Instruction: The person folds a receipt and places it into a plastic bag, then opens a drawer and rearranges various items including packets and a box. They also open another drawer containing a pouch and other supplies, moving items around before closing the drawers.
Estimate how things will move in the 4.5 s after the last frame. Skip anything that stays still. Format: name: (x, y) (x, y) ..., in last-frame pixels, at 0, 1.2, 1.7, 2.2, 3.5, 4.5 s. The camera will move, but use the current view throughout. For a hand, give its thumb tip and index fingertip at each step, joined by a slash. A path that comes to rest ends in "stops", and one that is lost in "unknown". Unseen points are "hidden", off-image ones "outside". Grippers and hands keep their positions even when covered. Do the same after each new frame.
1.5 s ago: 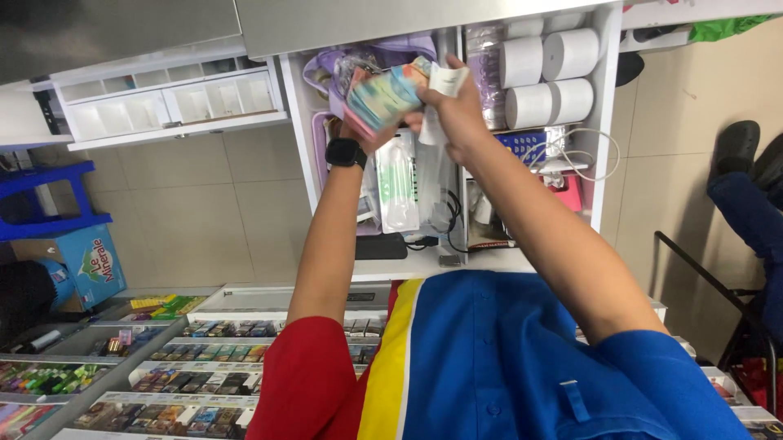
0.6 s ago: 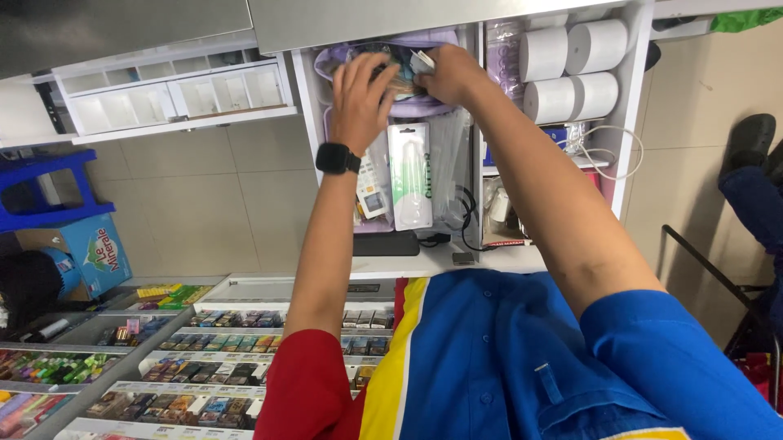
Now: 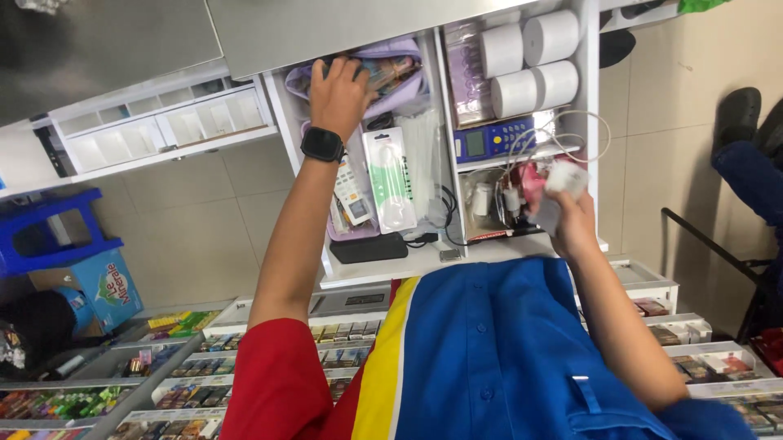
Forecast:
white paper receipt: (560, 189) (579, 218) (580, 216) stops
bundle of banknotes: (384, 73) (369, 73) (371, 83) (369, 90) (363, 89) (361, 90)
left hand: (379, 94)/(366, 76) (396, 77)/(379, 79) (409, 94)/(384, 100) (408, 105)/(389, 107) (400, 109)/(398, 102) (402, 114)/(385, 96)
right hand: (545, 194)/(544, 185) (562, 217)/(560, 204) stops

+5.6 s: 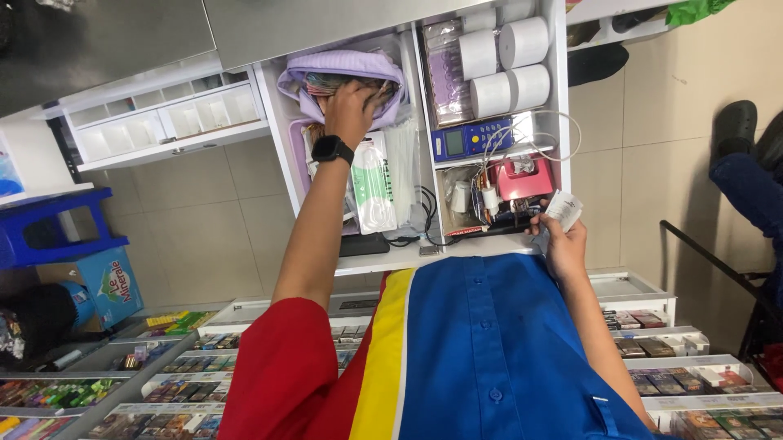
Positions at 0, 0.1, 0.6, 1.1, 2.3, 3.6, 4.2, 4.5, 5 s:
white paper receipt: (560, 213) (560, 213) (560, 212) (560, 214) (562, 214) (563, 213) (568, 228) (566, 242) (562, 198)
lilac fabric pouch: (343, 82) (344, 83) (344, 86) (344, 85) (334, 86) (331, 92) (328, 125) stops
white supply drawer: (421, 142) (421, 142) (421, 142) (421, 142) (421, 142) (421, 142) (421, 142) (424, 140) (419, 115)
left hand: (373, 103)/(375, 93) (371, 96)/(375, 89) (383, 96)/(381, 90) (377, 100)/(382, 98) (378, 103)/(391, 93) (379, 107)/(382, 93) (377, 141)/(378, 131) (374, 257)/(372, 267) (389, 221)/(384, 214)
right hand: (543, 215)/(542, 202) (542, 215)/(542, 202) (540, 215)/(539, 202) (539, 215)/(540, 201) (540, 217)/(541, 202) (541, 215)/(542, 201) (554, 223)/(547, 213) (558, 238)/(546, 237) (554, 189)/(546, 185)

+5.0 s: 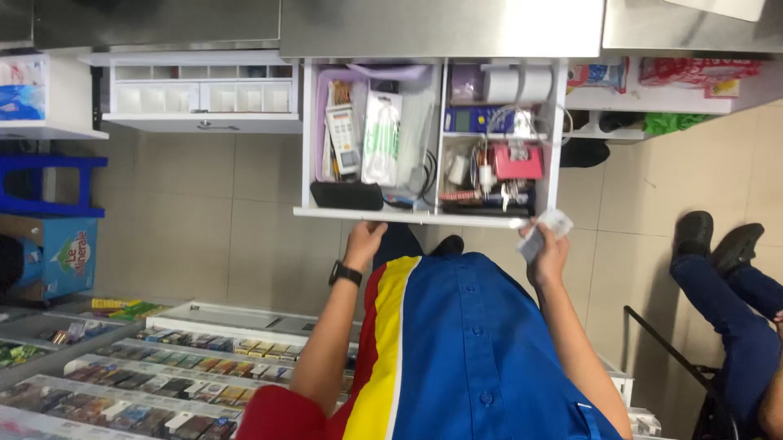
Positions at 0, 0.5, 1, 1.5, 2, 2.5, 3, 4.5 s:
white paper receipt: (546, 232) (508, 200) (435, 235) (273, 257) (211, 265) (193, 211) (246, 162) (306, 134)
white supply drawer: (433, 141) (435, 94) (435, 94) (435, 94) (435, 94) (429, 96) (438, 109) (419, 139)
left hand: (386, 225)/(382, 220) (468, 190)/(461, 163) (426, 219)/(432, 205) (265, 242)/(266, 235) (215, 257)/(241, 253) (194, 198)/(205, 197) (249, 149)/(264, 154) (319, 126)/(335, 118)
right hand: (540, 223)/(533, 219) (497, 194)/(488, 184) (418, 235)/(414, 238) (267, 267)/(268, 282) (211, 279)/(213, 294) (345, 140)/(363, 118) (380, 145)/(397, 111) (296, 148)/(308, 139)

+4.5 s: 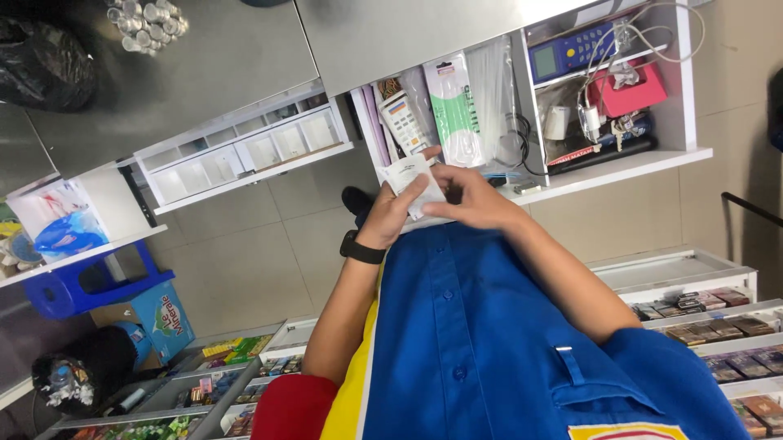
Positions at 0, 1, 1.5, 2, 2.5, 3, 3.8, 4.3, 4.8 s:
white paper receipt: (415, 186) (594, 210) (569, 208) (559, 195) (554, 181) (550, 179) (507, 183) (543, 206) (558, 231)
left hand: (427, 171)/(434, 152) (396, 98)/(394, 71) (388, 117)/(388, 109) (395, 138)/(394, 132) (397, 139)/(397, 137) (401, 129)/(405, 121) (500, 157)/(510, 141) (423, 130)/(425, 124) (388, 116)/(390, 111)
right hand: (415, 209)/(420, 192) (576, 214)/(576, 210) (555, 211)/(553, 209) (549, 199)/(546, 197) (546, 187)/(544, 185) (541, 186)/(539, 184) (527, 194)/(512, 192) (523, 205)/(528, 192) (554, 234)/(550, 220)

